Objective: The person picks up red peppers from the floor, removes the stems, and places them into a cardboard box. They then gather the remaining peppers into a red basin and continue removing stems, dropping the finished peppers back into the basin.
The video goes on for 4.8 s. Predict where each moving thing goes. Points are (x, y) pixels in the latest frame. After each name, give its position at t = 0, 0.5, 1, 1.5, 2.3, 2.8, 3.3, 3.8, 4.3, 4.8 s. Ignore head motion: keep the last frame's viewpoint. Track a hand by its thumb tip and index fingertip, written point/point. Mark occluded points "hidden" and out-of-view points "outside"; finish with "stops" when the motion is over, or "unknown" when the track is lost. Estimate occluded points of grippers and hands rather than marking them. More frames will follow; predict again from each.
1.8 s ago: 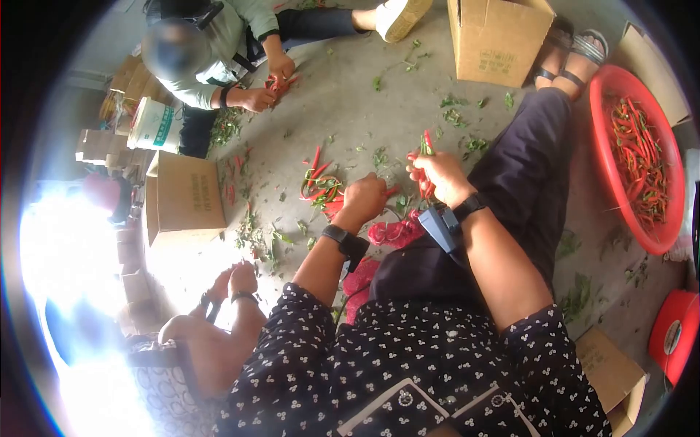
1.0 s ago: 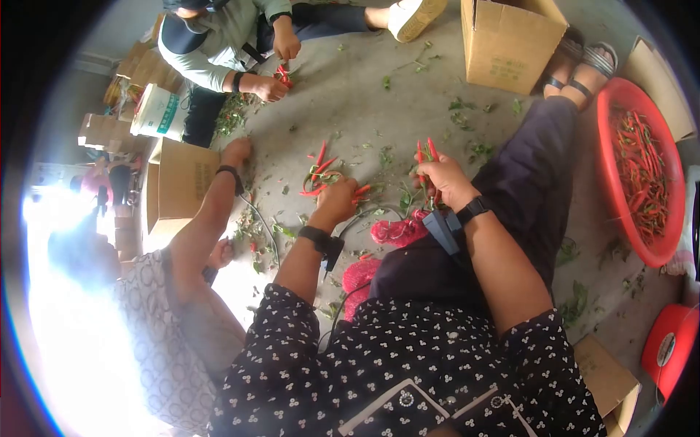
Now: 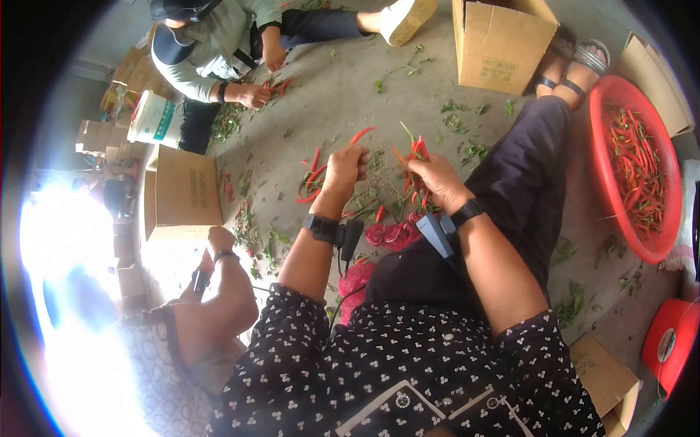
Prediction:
left hand: (362, 148)/(368, 153) (347, 138)/(339, 132) (377, 143)/(372, 140) (382, 220)/(376, 219) (346, 186)/(341, 179) (399, 180)/(400, 167) (339, 185)/(336, 180) (389, 168)/(394, 180) (389, 168)/(387, 181) (391, 166)/(392, 165)

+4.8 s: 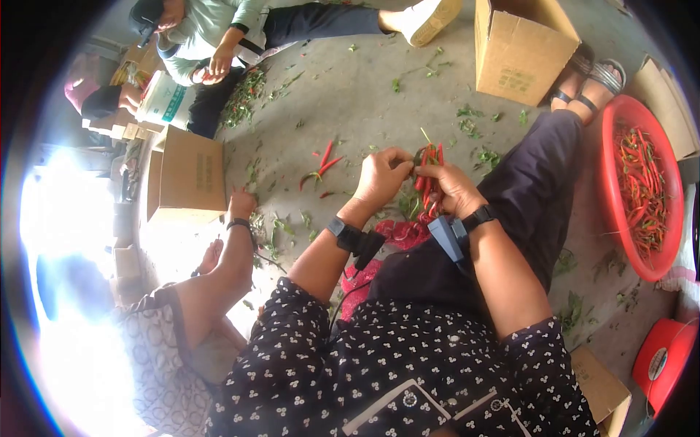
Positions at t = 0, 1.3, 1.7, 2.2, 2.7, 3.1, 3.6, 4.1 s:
bunch of red peppers: (429, 175) (434, 145) outside hidden hidden hidden hidden hidden
few small red peppers with leafy stems: hidden hidden (370, 198) (368, 202) (383, 175) (401, 181) (414, 177) (439, 171)
left hand: (407, 165)/(408, 164) (411, 132)/(423, 134) (348, 194)/(344, 191) (370, 211)/(367, 207) (392, 190)/(395, 190) (403, 192)/(404, 187) (408, 184)/(408, 186) (301, 193)/(289, 184)
right hand: (418, 165)/(419, 165) (423, 145)/(422, 142) outside (388, 170)/(388, 175) (433, 150)/(427, 150) (401, 173)/(401, 170) (414, 163)/(412, 166) (436, 145)/(438, 159)

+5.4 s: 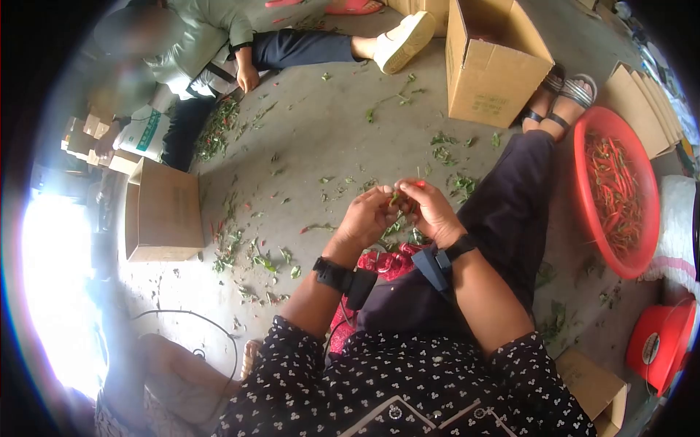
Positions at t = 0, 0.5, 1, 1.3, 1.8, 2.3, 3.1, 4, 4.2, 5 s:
open cardboard box: (494, 63) (494, 63) (494, 63) (494, 63) (494, 63) (494, 63) (494, 63) (547, 85) (548, 84) (575, 67)
few small red peppers with leafy stems: (407, 193) (411, 179) hidden hidden hidden hidden hidden hidden hidden hidden
left hand: (387, 188)/(391, 190) (390, 187)/(395, 179) (340, 252)/(325, 225) (330, 250)/(312, 227) (307, 251)/(290, 234) (308, 248)/(289, 232) (424, 0)/(420, 10) (540, 48)/(540, 52) (538, 50)/(536, 53) (628, 110)/(614, 94)
right hand: (405, 185)/(398, 183) (407, 169)/(405, 178) (558, 51)/(554, 66) (675, 194)/(671, 191) (583, 39)/(589, 43) (621, 49)/(620, 56) (626, 220)/(625, 196) (632, 317)/(637, 316) (654, 298)/(657, 296) (644, 259)/(640, 259)

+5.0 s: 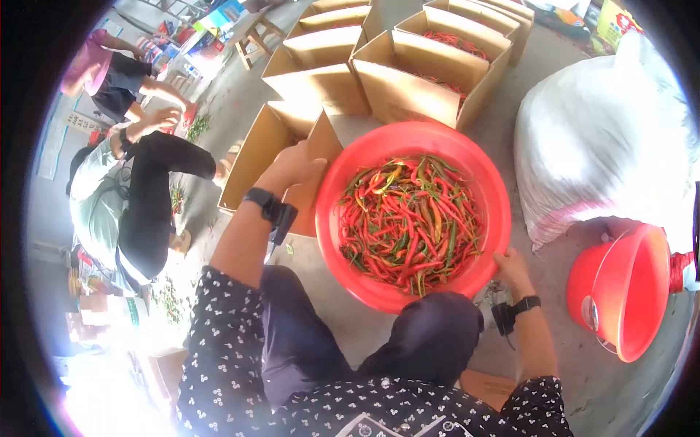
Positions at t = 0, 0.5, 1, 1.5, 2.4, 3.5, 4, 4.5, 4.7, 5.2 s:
open cardboard box: (276, 164) (272, 149) (305, 123) stops
handful of long red peppers: hidden hidden hidden (380, 177) (418, 197) (426, 195) (435, 195) (457, 204) (458, 205) (421, 199)
left hand: (324, 162)/(310, 155) (305, 128)/(305, 127) (375, 187)/(380, 188) (374, 182)/(379, 189) (380, 153)/(382, 158) (407, 203)/(404, 197) (413, 185)/(413, 186) (393, 236)/(398, 231) (398, 210)/(401, 215) (410, 210)/(420, 215)
right hand: (493, 254)/(494, 253) (530, 220)/(529, 219) (338, 88)/(338, 88) (407, 173)/(401, 176) (420, 196)/(417, 182) (423, 184)/(422, 190) (435, 182)/(436, 192) (460, 183)/(454, 191) (453, 191)/(451, 193) (420, 187)/(420, 190)

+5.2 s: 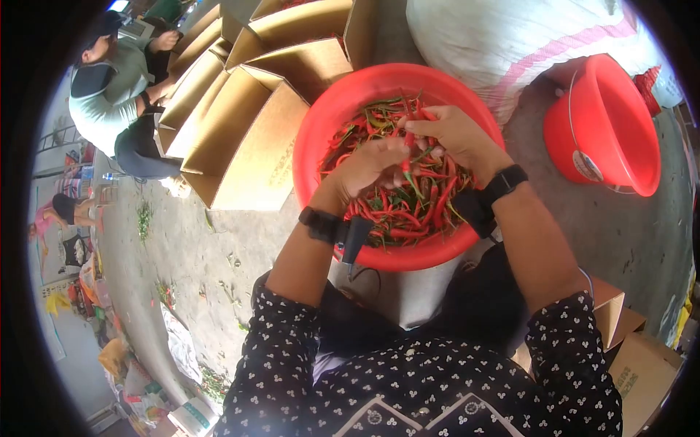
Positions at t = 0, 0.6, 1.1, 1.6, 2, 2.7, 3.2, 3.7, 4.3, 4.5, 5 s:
handful of long red peppers: (416, 137) (407, 144) (437, 120) (419, 136) (438, 123) (436, 130) (471, 106) (448, 131) (443, 127) (440, 126) (421, 143)
left hand: (410, 153)/(420, 153) (377, 119)/(382, 125) (376, 175)/(376, 172) (391, 148)/(395, 153) (405, 149)/(410, 150) (406, 154)/(416, 154) (440, 211)/(435, 196) (401, 148)/(406, 141) (410, 234)/(409, 225) (406, 229)/(404, 219) (385, 153)/(400, 154)
right hand: (408, 124)/(408, 129) (394, 142)/(398, 150) (427, 106)/(425, 110) (400, 127)/(402, 131) (422, 118)/(430, 124) (419, 130)/(422, 135) (455, 91)/(462, 96) (427, 124)/(429, 130) (427, 113)/(428, 119) (422, 113)/(423, 118) (404, 137)/(406, 143)

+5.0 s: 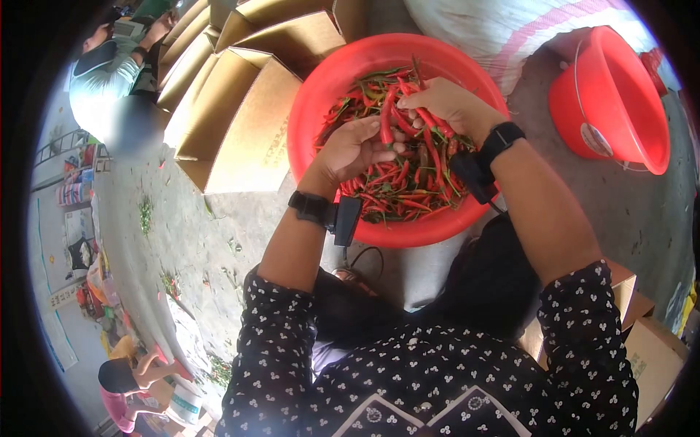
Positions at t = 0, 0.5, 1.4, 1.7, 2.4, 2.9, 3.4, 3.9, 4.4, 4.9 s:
handful of long red peppers: (418, 109) (414, 99) (448, 79) (423, 114) (443, 91) (440, 95) (473, 74) (471, 72) (471, 69) (488, 78)
left hand: (380, 122)/(396, 123) (388, 115)/(404, 114) (395, 153)/(400, 141) (404, 128)/(415, 125) (422, 215)/(415, 208) (379, 122)/(384, 127) (442, 166)/(450, 150) (388, 162)/(394, 153) (453, 183)/(459, 179) (406, 141)/(411, 134)
right hand: (399, 103)/(402, 110) (397, 89)/(397, 92) (425, 73)/(429, 78) (404, 108)/(409, 111) (420, 67)/(422, 74) (414, 87)/(416, 90) (451, 51)/(449, 54) (453, 48)/(452, 57) (454, 45)/(460, 54) (468, 59)/(471, 69)

